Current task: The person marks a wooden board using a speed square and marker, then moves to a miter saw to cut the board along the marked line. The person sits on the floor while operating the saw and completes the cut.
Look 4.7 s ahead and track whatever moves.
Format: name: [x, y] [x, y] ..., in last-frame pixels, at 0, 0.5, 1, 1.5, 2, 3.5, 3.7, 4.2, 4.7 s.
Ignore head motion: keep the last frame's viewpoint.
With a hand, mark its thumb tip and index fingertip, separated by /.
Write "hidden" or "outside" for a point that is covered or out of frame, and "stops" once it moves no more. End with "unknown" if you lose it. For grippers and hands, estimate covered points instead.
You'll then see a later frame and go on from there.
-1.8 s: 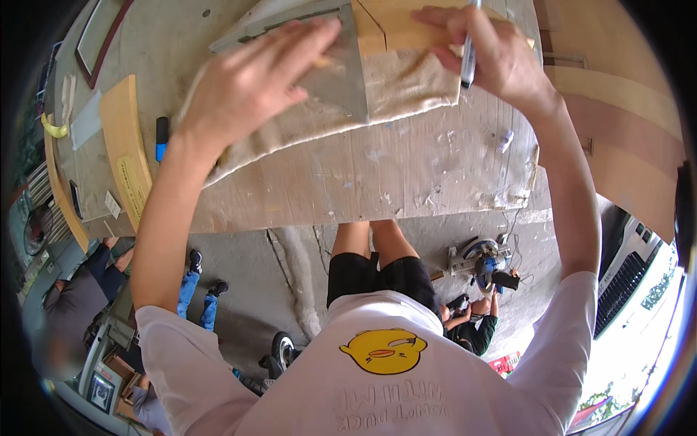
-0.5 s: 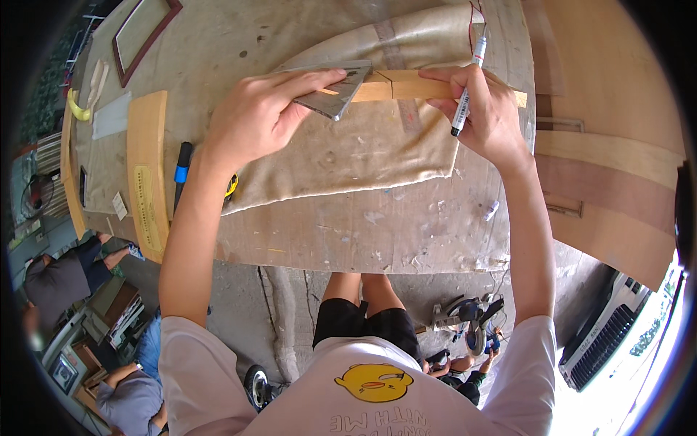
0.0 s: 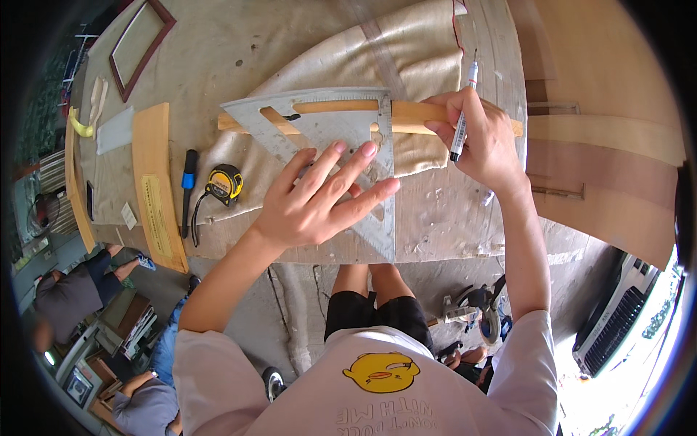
plain wooden board with marked line: [370, 116] [364, 117] [363, 124] [394, 123] [396, 125] [394, 113] [404, 157] [392, 170] [391, 168]
metal speed square: [338, 136] [341, 142] [347, 162] [349, 156] [348, 160] [346, 153] [350, 160] [357, 164] [360, 163]
white marker pen: [464, 112] [423, 97] [427, 100] [427, 103] [430, 109] [440, 100] [434, 95] [444, 167] [417, 224]
left hand: [358, 179]/[391, 178] [361, 191]/[392, 191] [299, 112]/[299, 103] [289, 100]/[286, 99] [305, 135]/[289, 111] [264, 124]/[312, 102] [286, 149]/[331, 124] [338, 180]/[334, 127] [346, 201]/[348, 129]
right hand: [433, 120]/[456, 114] [382, 110]/[408, 99] [385, 112]/[417, 103] [411, 103]/[412, 95] [415, 120]/[415, 108] [409, 117]/[432, 97] [416, 114]/[429, 95] [402, 177]/[422, 164] [381, 225]/[409, 229]

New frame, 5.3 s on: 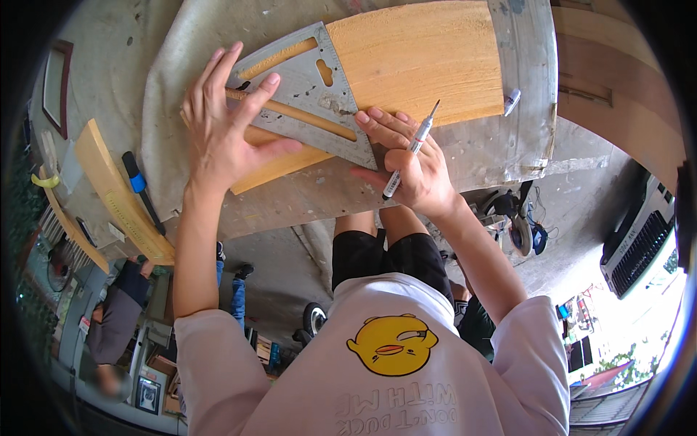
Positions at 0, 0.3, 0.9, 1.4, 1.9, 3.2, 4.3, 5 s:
plain wooden board with marked line: [354, 85] [355, 84] [356, 83] [360, 81] [346, 41] [349, 91] stops
metal speed square: [300, 89] [290, 87] [293, 90] [278, 73] [271, 37] [291, 86] [288, 81] [263, 81]
white marker pen: [411, 153] [427, 156] [446, 119] [468, 97] [473, 55] [392, 53] [382, 48] [543, 163]
left hand: [304, 149]/[283, 68] [338, 168]/[334, 116] [320, 152]/[324, 122] [283, 141]/[286, 94] [240, 99]/[257, 51] [331, 151]/[333, 123] [332, 148]/[331, 120] [317, 146]/[316, 122]
right hand: [364, 167]/[399, 165] [376, 177]/[416, 165] [415, 131]/[428, 118] [419, 114]/[440, 83] [420, 61]/[464, 19] [366, 41]/[366, 23] [358, 49]/[360, 25] [514, 168]/[528, 146]

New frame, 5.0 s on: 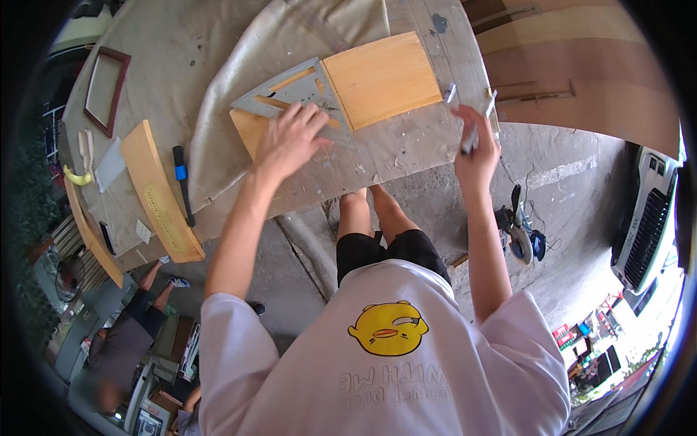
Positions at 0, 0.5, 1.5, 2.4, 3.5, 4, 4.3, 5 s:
metal speed square: [294, 93] [175, 58] [188, 79] stops
white marker pen: [479, 122] [473, 96] [520, 272] [430, 252] [289, 109] [437, 200] [386, 174] [241, 200]
small translucent marker cap: [450, 94] [458, 108] [400, 223] [397, 222] [295, 69] [460, 182] [405, 142] [241, 182]
beige cloth sheet: [261, 54] [261, 54] [261, 54] [261, 54] [261, 54] [261, 54] [261, 54] [241, 115]
left hand: [327, 137]/[327, 118] [182, 73]/[177, 63] [376, 211]/[412, 209] [375, 197]/[402, 208] [294, 88]/[332, 95] [451, 210]/[471, 205] [413, 177]/[431, 165] [248, 187]/[254, 179]
right hand: [461, 132]/[463, 112] [448, 112]/[460, 98] [527, 254]/[490, 227] [415, 256]/[413, 246] [452, 174]/[453, 168] [453, 180]/[451, 178] [469, 158]/[468, 156] [392, 85]/[399, 75]

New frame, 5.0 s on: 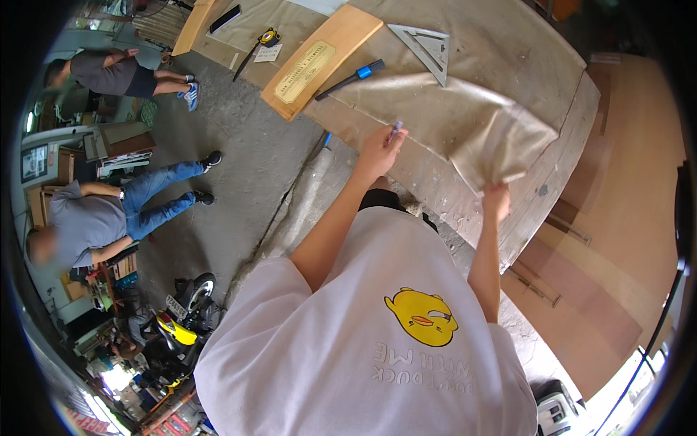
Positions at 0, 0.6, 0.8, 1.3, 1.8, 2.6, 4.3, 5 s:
white marker pen: [393, 134] [433, 119] stops
small translucent marker cap: [397, 126] [451, 120] stops
gold engraved nameplate: [305, 72] [305, 72] [305, 72] [314, 79] [307, 82] [298, 63] [204, 63] [199, 53]
yellow tape measure: [269, 37] [269, 37] [269, 37] [269, 37] [269, 37] [269, 37] [269, 37] [277, 2]
beige cloth sheet: [436, 104] [380, 62] stops
left hand: [403, 134]/[404, 135] [326, 90]/[317, 82] [276, 98]/[273, 99] [288, 112]/[286, 117] [289, 113]/[286, 118] [287, 91]/[296, 92] [201, 75]/[207, 73] [194, 69]/[199, 67]
right hand: [490, 184]/[497, 184] [426, 132]/[429, 132] [354, 66]/[360, 65] [337, 54]/[353, 47] [339, 55]/[352, 54] [352, 66]/[349, 68] unknown

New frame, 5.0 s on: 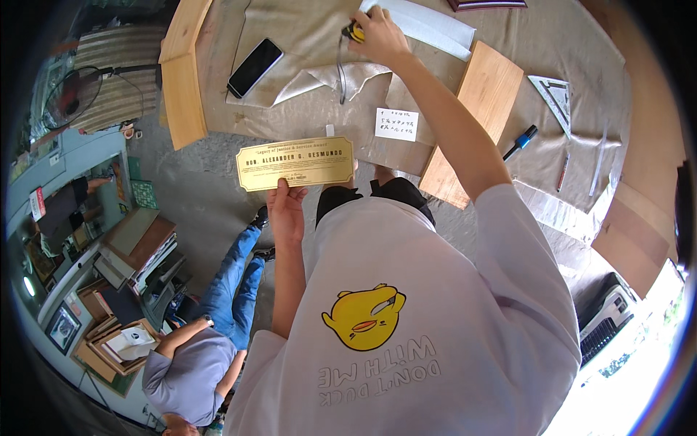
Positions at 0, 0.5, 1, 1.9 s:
gold engraved nameplate: [295, 163] [276, 138] [329, 88] [375, 114]
white handwritten paper note: [396, 124] [394, 125] [428, 62] [445, 95]
left hand: [280, 182]/[284, 174] [268, 156]/[273, 148] [305, 96]/[314, 91] [389, 180]/[378, 188]
right hand: [355, 46]/[353, 22] [403, 117]/[416, 101] [433, 86]/[451, 87] [402, 257]/[400, 255]

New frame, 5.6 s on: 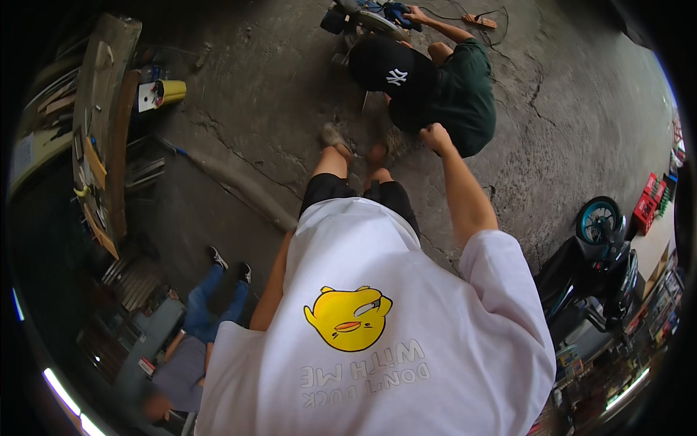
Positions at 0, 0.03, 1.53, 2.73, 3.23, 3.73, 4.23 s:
left hand: [296, 220]/[297, 217] [299, 224]/[300, 222] [515, 175]/[509, 172] [508, 152]/[510, 155] [551, 81]/[546, 84] [551, 104]/[550, 106] [544, 100]/[543, 101]
right hand: [414, 125]/[421, 127] [416, 126]/[422, 129] [570, 200]/[565, 198] [566, 59]/[562, 61] [521, 7]/[521, 10] outside [391, 10]/[387, 0]

